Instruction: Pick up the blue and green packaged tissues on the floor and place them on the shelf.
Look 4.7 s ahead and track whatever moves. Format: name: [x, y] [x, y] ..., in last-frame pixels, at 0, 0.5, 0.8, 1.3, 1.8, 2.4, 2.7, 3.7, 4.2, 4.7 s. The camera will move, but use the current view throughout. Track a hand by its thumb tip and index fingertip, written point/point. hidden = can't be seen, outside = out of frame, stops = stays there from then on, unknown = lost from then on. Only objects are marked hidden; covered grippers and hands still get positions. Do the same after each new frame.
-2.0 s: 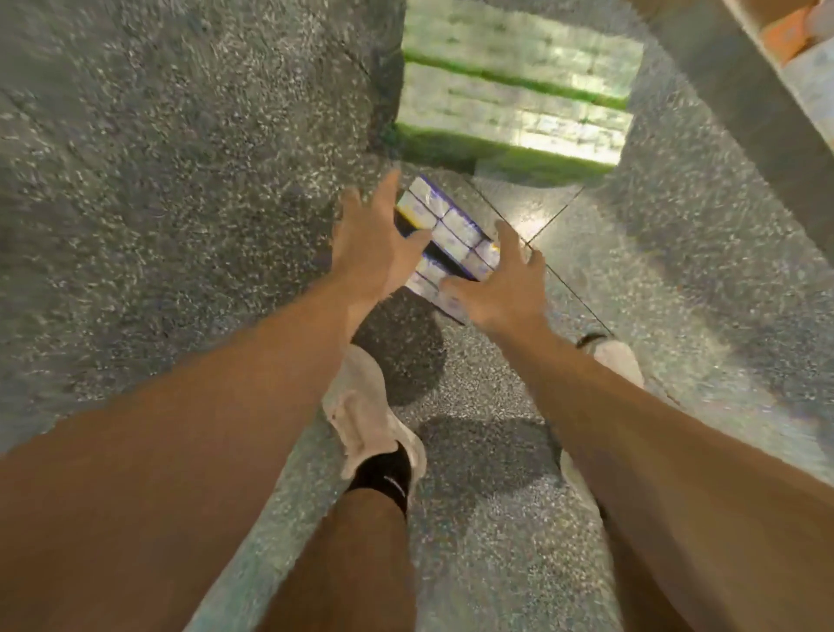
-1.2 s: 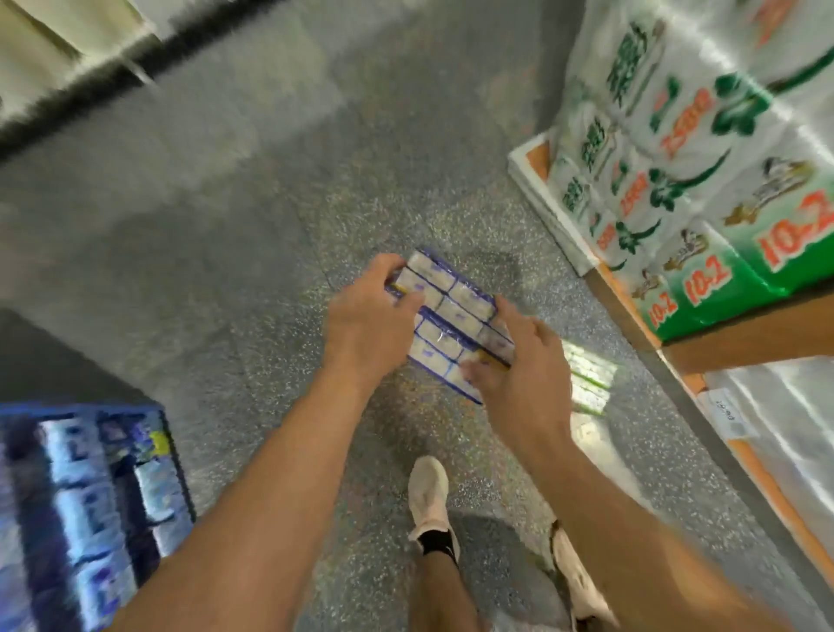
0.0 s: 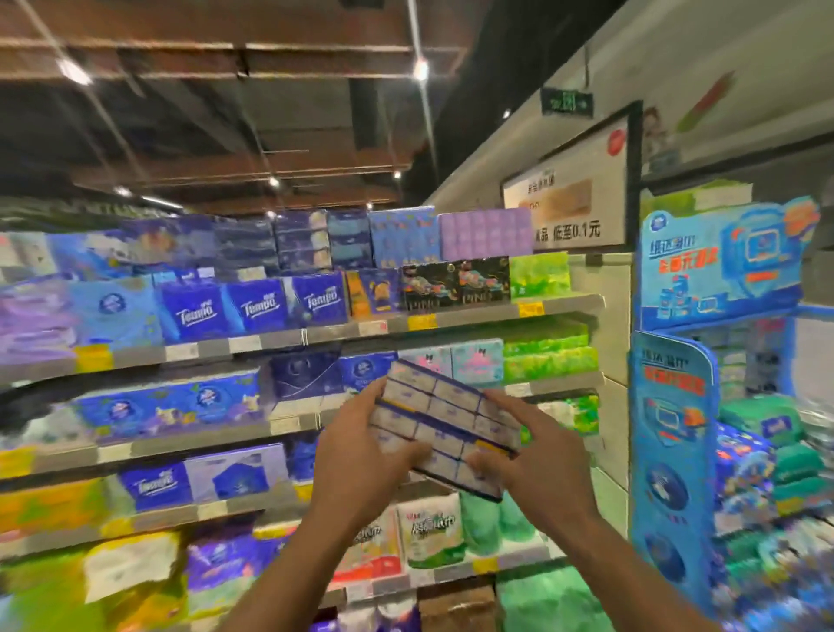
blue bear-print tissue pack: [451, 404] [397, 288] [381, 276] [370, 281] [372, 291] [371, 278] hidden hidden hidden hidden
blue bear-print tissue pack: [437, 450] [391, 320] [378, 303] [376, 311] [376, 320] [372, 295] [380, 282] [377, 296] stops
left hand: [426, 446]/[394, 378] [394, 321]/[356, 279] [372, 307]/[350, 270] [365, 312]/[347, 283] [368, 322]/[353, 299] [361, 299]/[346, 279] [370, 278]/[351, 264] [368, 296]/[358, 263] [369, 293]/[356, 267] [374, 288]/[362, 281]
right hand: [471, 461]/[483, 394] [409, 318]/[415, 280] [391, 301]/[396, 271] [375, 275]/[382, 264] [379, 278]/[388, 270] [381, 276]/[393, 266] [387, 242]/[385, 253] [384, 289]/[385, 270] [383, 288]/[382, 268] [385, 287]/[390, 268]

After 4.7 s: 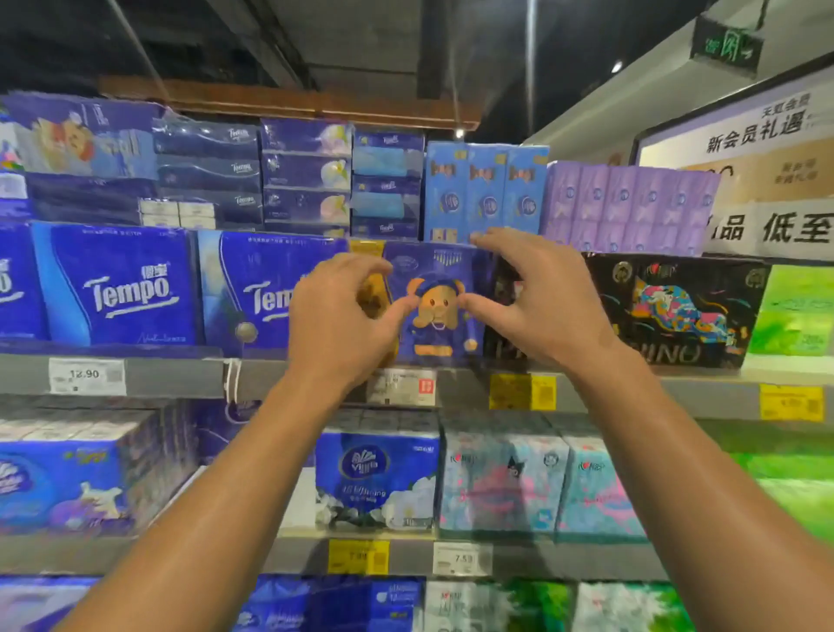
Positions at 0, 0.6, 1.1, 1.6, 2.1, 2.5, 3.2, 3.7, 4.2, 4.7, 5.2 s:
blue bear-print tissue pack: [420, 304] hidden hidden hidden hidden hidden hidden hidden [389, 298] stops

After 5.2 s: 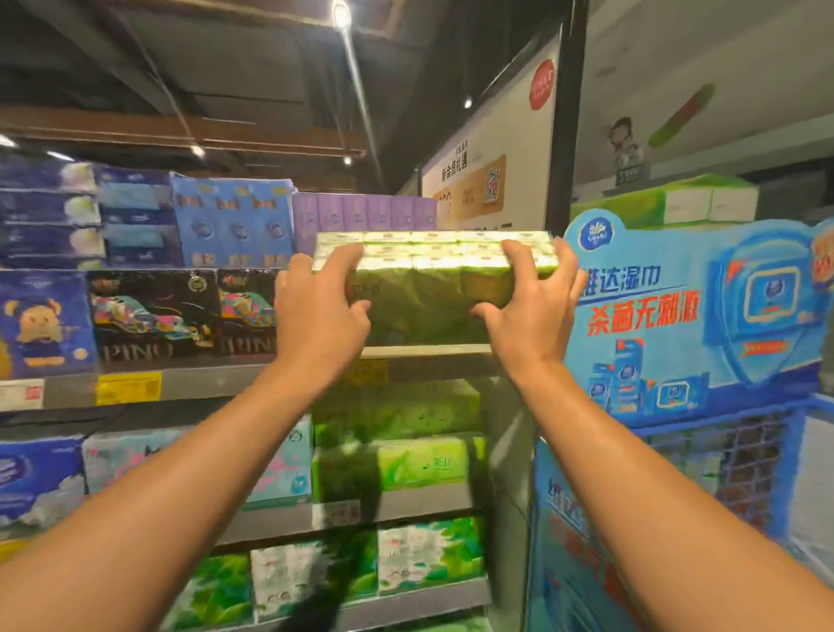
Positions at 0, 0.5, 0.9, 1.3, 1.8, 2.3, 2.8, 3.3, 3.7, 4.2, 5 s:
green tissue pack: [433, 287] [419, 295] [394, 306] [392, 306] [398, 312] stops
left hand: [366, 300]/[358, 249] [394, 308]/[374, 260] [397, 333]/[400, 306] [397, 332]/[382, 300] [413, 343]/[412, 322] outside unknown
right hand: [474, 301]/[503, 246] [447, 297]/[468, 259] [429, 307]/[448, 265] [425, 306]/[444, 264] [443, 385]/[463, 354] outside unknown

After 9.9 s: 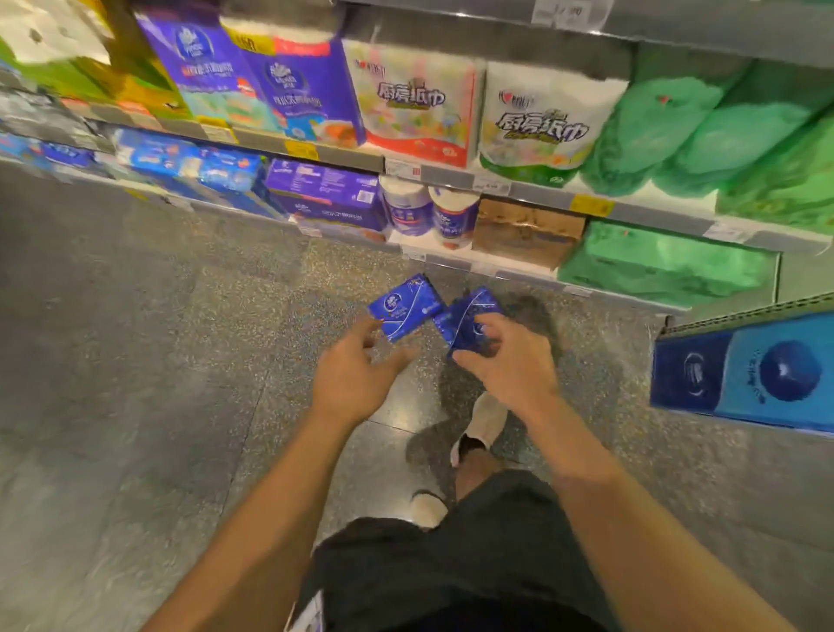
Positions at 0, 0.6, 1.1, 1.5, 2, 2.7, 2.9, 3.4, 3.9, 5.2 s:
blue Vinda tissue pack: [405, 308] [398, 301] [379, 304] [282, 208] outside outside outside outside outside [266, 80]
left hand: [417, 348]/[389, 319] [394, 311]/[378, 299] [373, 310]/[354, 294] [267, 199]/[222, 177] outside unknown
right hand: [454, 350]/[473, 317] [405, 309]/[421, 291] [378, 302]/[392, 267] [272, 209]/[294, 139] outside unknown

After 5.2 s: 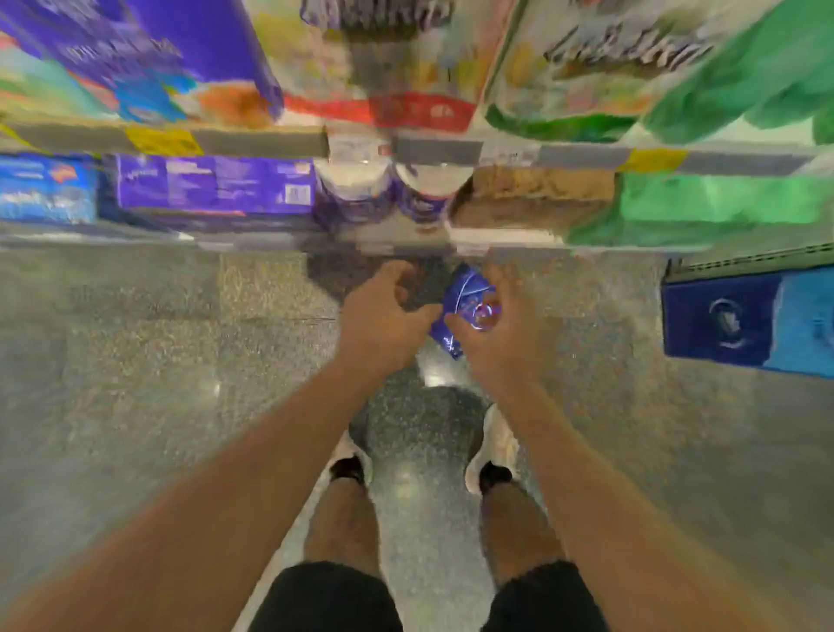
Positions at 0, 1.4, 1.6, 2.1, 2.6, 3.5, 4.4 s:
blue Vinda tissue pack: [465, 310] [287, 253] hidden hidden hidden hidden hidden
left hand: [440, 305]/[416, 275] [197, 134]/outside unknown
right hand: [439, 312]/[474, 276] [206, 269]/[309, 259] unknown

